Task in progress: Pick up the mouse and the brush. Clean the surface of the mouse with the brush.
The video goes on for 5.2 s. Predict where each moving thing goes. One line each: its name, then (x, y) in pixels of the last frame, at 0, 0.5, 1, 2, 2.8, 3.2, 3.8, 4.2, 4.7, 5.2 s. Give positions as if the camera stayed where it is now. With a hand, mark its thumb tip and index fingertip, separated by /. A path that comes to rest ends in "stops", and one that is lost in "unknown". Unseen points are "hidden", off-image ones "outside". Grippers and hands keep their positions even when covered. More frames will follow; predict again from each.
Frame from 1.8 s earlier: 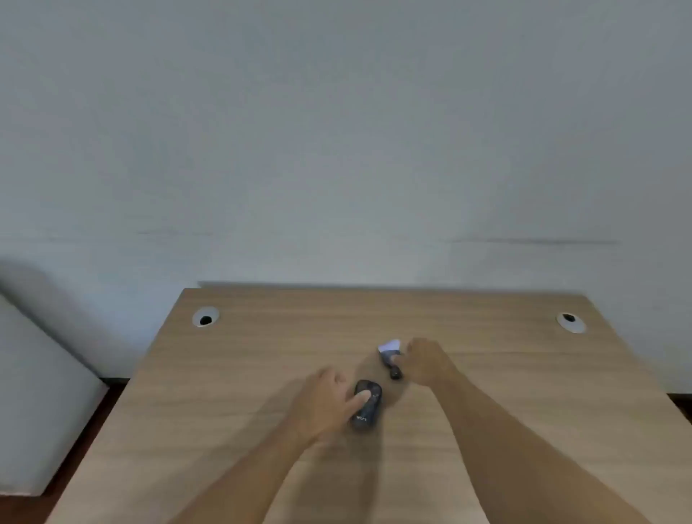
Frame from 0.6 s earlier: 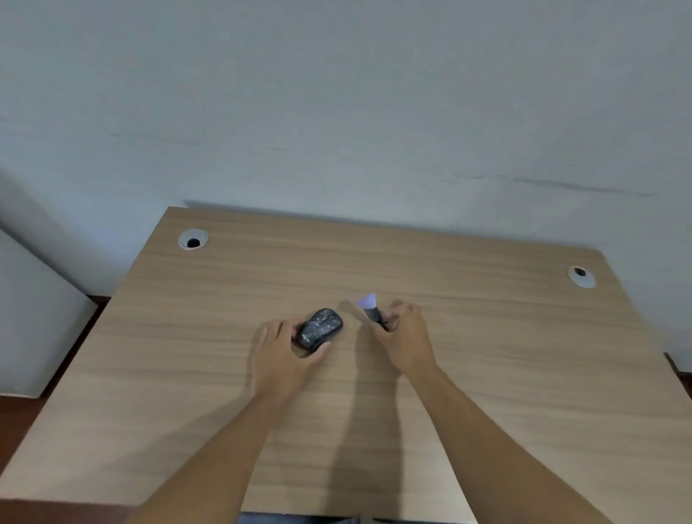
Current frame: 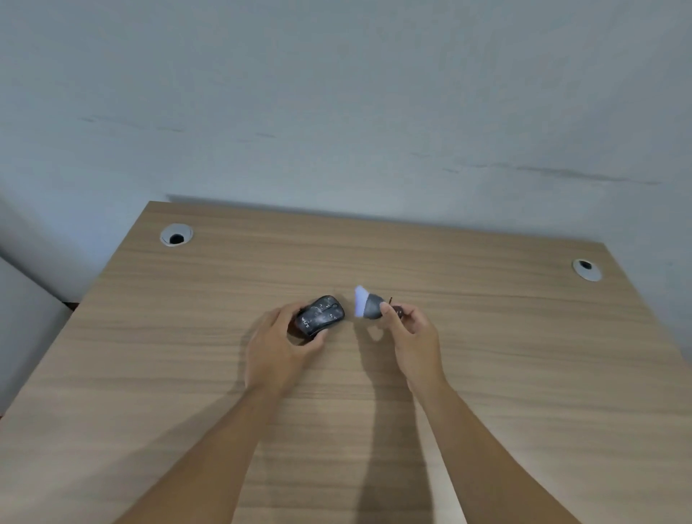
small brush with white bristles: (373, 306) (356, 311) (355, 310) (356, 319) (374, 319) (353, 312) (342, 316) (349, 307) (369, 321) (335, 315)
left hand: (324, 331)/(306, 304) (325, 333)/(311, 303) (330, 339)/(319, 307) (332, 338)/(322, 307) (334, 336)/(321, 307) (332, 338)/(321, 307) (333, 338)/(322, 307) (334, 338)/(321, 310) (333, 338)/(323, 309) (332, 340)/(320, 320)
right hand: (387, 309)/(387, 314) (365, 306)/(368, 315) (363, 301)/(366, 314) (365, 311)/(369, 334) (381, 312)/(380, 329) (361, 305)/(362, 324) (350, 308)/(354, 327) (358, 300)/(360, 318) (376, 313)/(391, 333) (344, 307)/(358, 329)

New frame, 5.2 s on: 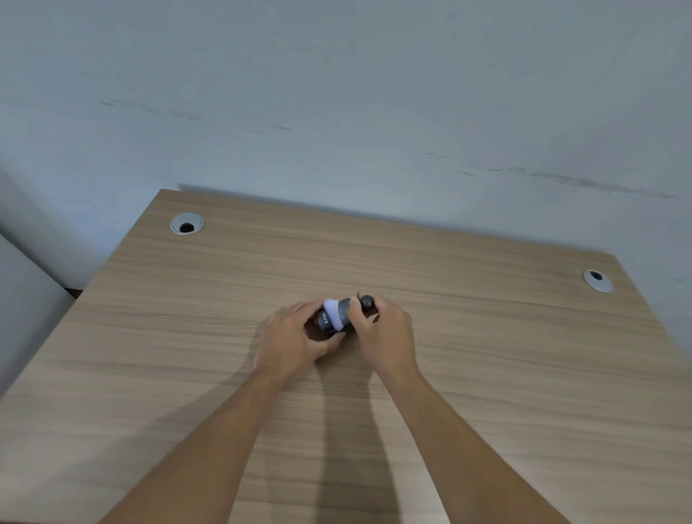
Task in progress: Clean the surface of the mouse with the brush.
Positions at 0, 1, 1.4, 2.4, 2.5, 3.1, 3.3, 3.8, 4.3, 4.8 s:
black computer mouse: (327, 322) (344, 318) (340, 318) (337, 318) (342, 318) (337, 321) (326, 323) (341, 324) (333, 327) (335, 325)
small brush with white bristles: (346, 310) (384, 302) (375, 317) (370, 316) (384, 318) (360, 307) (325, 324) (372, 319) (354, 317) (353, 312)
left hand: (341, 335)/(330, 315) (345, 332)/(336, 301) (344, 332)/(334, 305) (345, 333)/(334, 305) (344, 334)/(334, 305) (347, 337)/(338, 309) (340, 337)/(334, 321) (353, 338)/(341, 318) (341, 340)/(339, 329) (332, 342)/(346, 328)
right hand: (355, 303)/(369, 325) (394, 295)/(408, 316) (380, 311)/(392, 332) (383, 311)/(387, 314) (392, 308)/(399, 315) (364, 296)/(379, 311) (329, 317)/(342, 323) (386, 317)/(386, 329) (364, 304)/(371, 318) (366, 301)/(376, 317)

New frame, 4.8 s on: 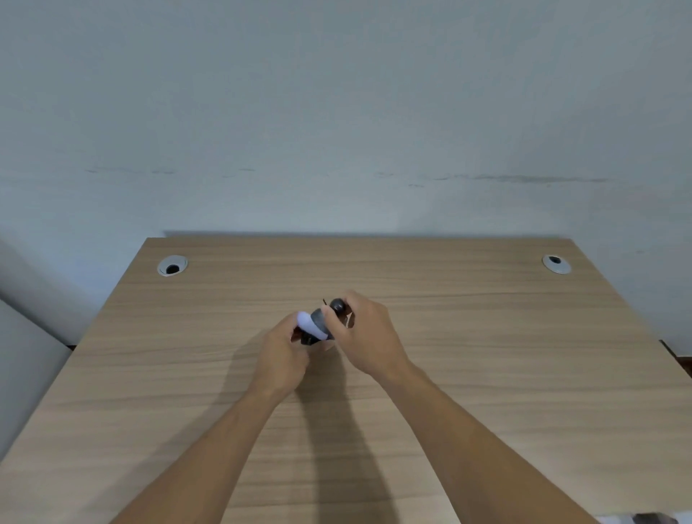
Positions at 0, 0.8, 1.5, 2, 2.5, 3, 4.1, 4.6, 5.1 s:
black computer mouse: (310, 336) (313, 323) (305, 327) (304, 330) (307, 329) (314, 331) (318, 336) (327, 341) (312, 328)
small brush with white bristles: (320, 320) (358, 314) (335, 317) (334, 318) (348, 317) (361, 316) (358, 319) (356, 315) (350, 307)
left hand: (311, 352)/(320, 337) (318, 336)/(311, 318) (304, 316)/(310, 321) (304, 321)/(308, 329) (300, 322)/(304, 331) (306, 325)/(310, 331) (305, 353)/(312, 342) (314, 363)/(323, 351) (319, 341)/(305, 328)
right hand: (330, 308)/(342, 322) (370, 307)/(373, 320) (349, 310)/(354, 324) (346, 313)/(351, 328) (360, 310)/(369, 328) (370, 312)/(375, 330) (365, 305)/(377, 322) (362, 298)/(373, 315) (361, 295)/(367, 312)

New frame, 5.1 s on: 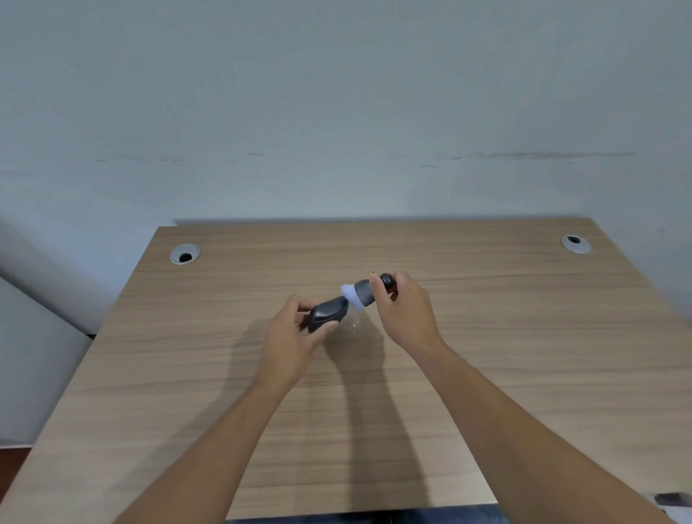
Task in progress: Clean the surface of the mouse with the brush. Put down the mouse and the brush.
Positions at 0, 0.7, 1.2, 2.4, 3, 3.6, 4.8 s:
small brush with white bristles: (365, 292) (361, 294) (361, 294) (365, 292) (363, 295) (349, 304) (384, 311)
left hand: (335, 326)/(320, 313) (329, 309)/(332, 312) (323, 303)/(321, 305) (326, 308)/(331, 310) (321, 306)/(327, 302) (320, 306)/(319, 304) (309, 308)/(299, 309)
right hand: (376, 279)/(382, 296) (369, 282)/(377, 305) (376, 281)/(381, 305) (375, 282)/(377, 304) (377, 283)/(380, 304) (363, 296)/(372, 324) (396, 318)/(388, 335)

